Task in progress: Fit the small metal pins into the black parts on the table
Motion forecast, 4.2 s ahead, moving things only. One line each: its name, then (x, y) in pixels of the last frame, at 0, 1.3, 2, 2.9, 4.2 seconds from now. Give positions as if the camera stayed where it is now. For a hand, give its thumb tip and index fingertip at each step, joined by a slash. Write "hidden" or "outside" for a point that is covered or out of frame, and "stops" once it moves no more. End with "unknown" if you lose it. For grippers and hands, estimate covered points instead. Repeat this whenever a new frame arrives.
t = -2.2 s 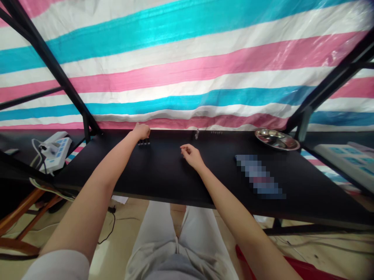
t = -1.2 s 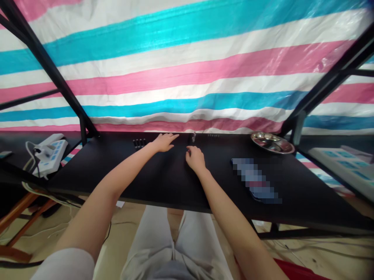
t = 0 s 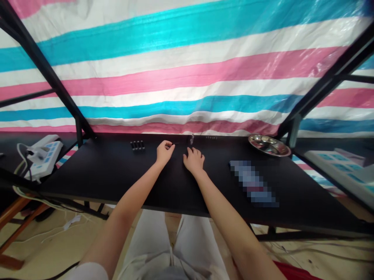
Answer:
gray and black pen barrel: (191, 142) (186, 143) (187, 146) (182, 150) (175, 149)
left hand: (174, 146)/(172, 145) (166, 150)/(164, 151) (168, 151)/(166, 152) (172, 152)/(170, 152) (174, 148)/(175, 148)
right hand: (185, 155)/(188, 148) (183, 153)/(183, 146) (192, 145)/(192, 147) (186, 147)/(186, 149) (183, 149)/(180, 149)

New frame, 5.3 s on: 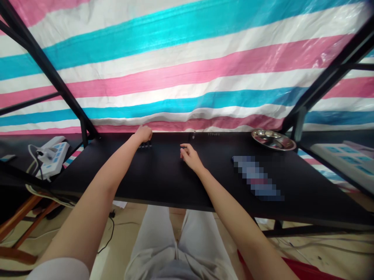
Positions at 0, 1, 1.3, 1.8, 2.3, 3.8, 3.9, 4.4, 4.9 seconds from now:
left hand: (147, 138)/(149, 140) (146, 138)/(148, 140) (146, 138)/(148, 140) (148, 139)/(149, 140) (172, 137)/(175, 136) (169, 147)/(169, 146) stops
right hand: (181, 150)/(180, 147) (181, 150)/(180, 148) (181, 150)/(179, 148) (181, 150)/(179, 148) (187, 148)/(185, 151) (185, 144)/(189, 140) (185, 143)/(190, 139) (186, 140)/(186, 136) (196, 144)/(196, 144)

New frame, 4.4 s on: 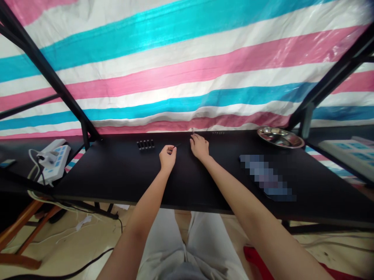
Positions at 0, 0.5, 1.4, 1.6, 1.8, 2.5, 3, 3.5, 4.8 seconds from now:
gray and black pen barrel: (193, 134) (202, 141) (194, 147) (193, 147) (194, 147) (190, 150) (188, 152) (189, 153) (158, 144)
thin pen refill: (177, 145) (179, 147) (183, 149) (183, 149) (183, 149) hidden hidden hidden hidden
left hand: (175, 148)/(174, 148) (176, 150)/(175, 148) (180, 151)/(179, 149) (180, 151)/(179, 149) (182, 152)/(180, 150) (185, 152)/(183, 151) (185, 152)/(183, 152) (187, 154)/(187, 152) (158, 141)/(157, 140)
right hand: (192, 140)/(191, 136) (203, 143)/(203, 144) (201, 144)/(200, 147) (201, 144)/(200, 147) (200, 144)/(199, 146) (194, 148)/(192, 148) stops

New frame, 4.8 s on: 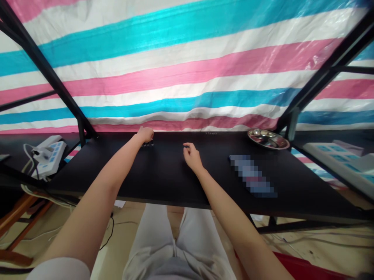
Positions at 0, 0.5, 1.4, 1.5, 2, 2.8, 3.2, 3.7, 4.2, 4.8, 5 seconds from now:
gray and black pen barrel: (153, 142) (152, 142) (152, 142) (152, 142) (152, 142) (152, 142) (152, 142) (152, 142) (151, 140) (164, 144) (166, 145)
left hand: (152, 139)/(152, 139) (150, 139)/(152, 139) (175, 157)/(174, 150) (175, 159)/(175, 151) (171, 161)/(173, 156) (170, 161)/(173, 156) (171, 161)/(173, 156) (160, 153)/(158, 144) (155, 145)/(149, 135) (162, 146)/(161, 145) (163, 148)/(162, 147)
right hand: (185, 149)/(183, 146) (185, 149)/(183, 146) (182, 154)/(182, 148) (181, 155)/(181, 149) (181, 156)/(180, 150) (201, 151)/(206, 140) (220, 155)/(233, 148) (193, 158)/(192, 151) (192, 158)/(190, 153) (186, 151)/(184, 144) (180, 146)/(179, 144)

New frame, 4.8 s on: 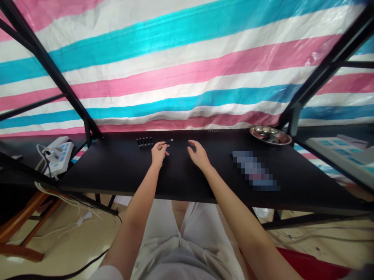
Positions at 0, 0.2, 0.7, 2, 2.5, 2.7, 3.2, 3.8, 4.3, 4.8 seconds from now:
gray and black pen barrel: (168, 142) (170, 143) (180, 151) (178, 151) (178, 150) (178, 151) (179, 150) (177, 153) (176, 151) (187, 144)
left hand: (166, 144)/(165, 143) (167, 145)/(167, 144) (177, 151)/(176, 150) (172, 148)/(174, 157) (171, 147)/(173, 156) (171, 147)/(172, 157) (167, 145)/(169, 153) (167, 145)/(168, 150) (173, 149)/(175, 151) (170, 150)/(172, 150)
right hand: (189, 147)/(188, 141) (184, 143)/(183, 142) (186, 146)/(186, 155) (183, 147)/(185, 155) (183, 148)/(182, 152) (182, 148)/(182, 151) (181, 150)/(179, 150) (180, 155)/(180, 155) (176, 155)/(176, 154) (185, 145)/(186, 145)

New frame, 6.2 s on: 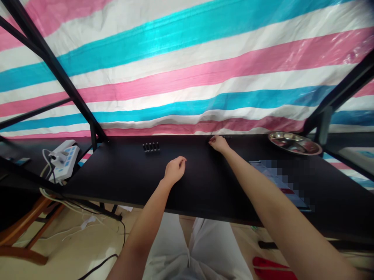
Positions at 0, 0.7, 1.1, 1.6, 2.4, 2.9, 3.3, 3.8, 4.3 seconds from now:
gray and black pen barrel: (158, 146) (158, 146) (158, 146) (158, 143) (187, 154) (193, 155) (197, 150) (190, 155) (189, 157)
left hand: (184, 162)/(187, 162) (183, 162)/(185, 161) (177, 160)/(178, 154) (162, 150)/(157, 141) (185, 155)/(184, 153) (188, 155)/(186, 154) (182, 152)/(180, 153) (185, 154)/(184, 155) (188, 156)/(187, 156)
right hand: (210, 143)/(210, 142) (211, 146)/(215, 139) (212, 149)/(218, 143) (209, 151)/(210, 145) (196, 154)/(194, 159) (198, 154)/(197, 159) (203, 151)/(201, 154) (191, 157)/(190, 159) (187, 161)/(185, 163)

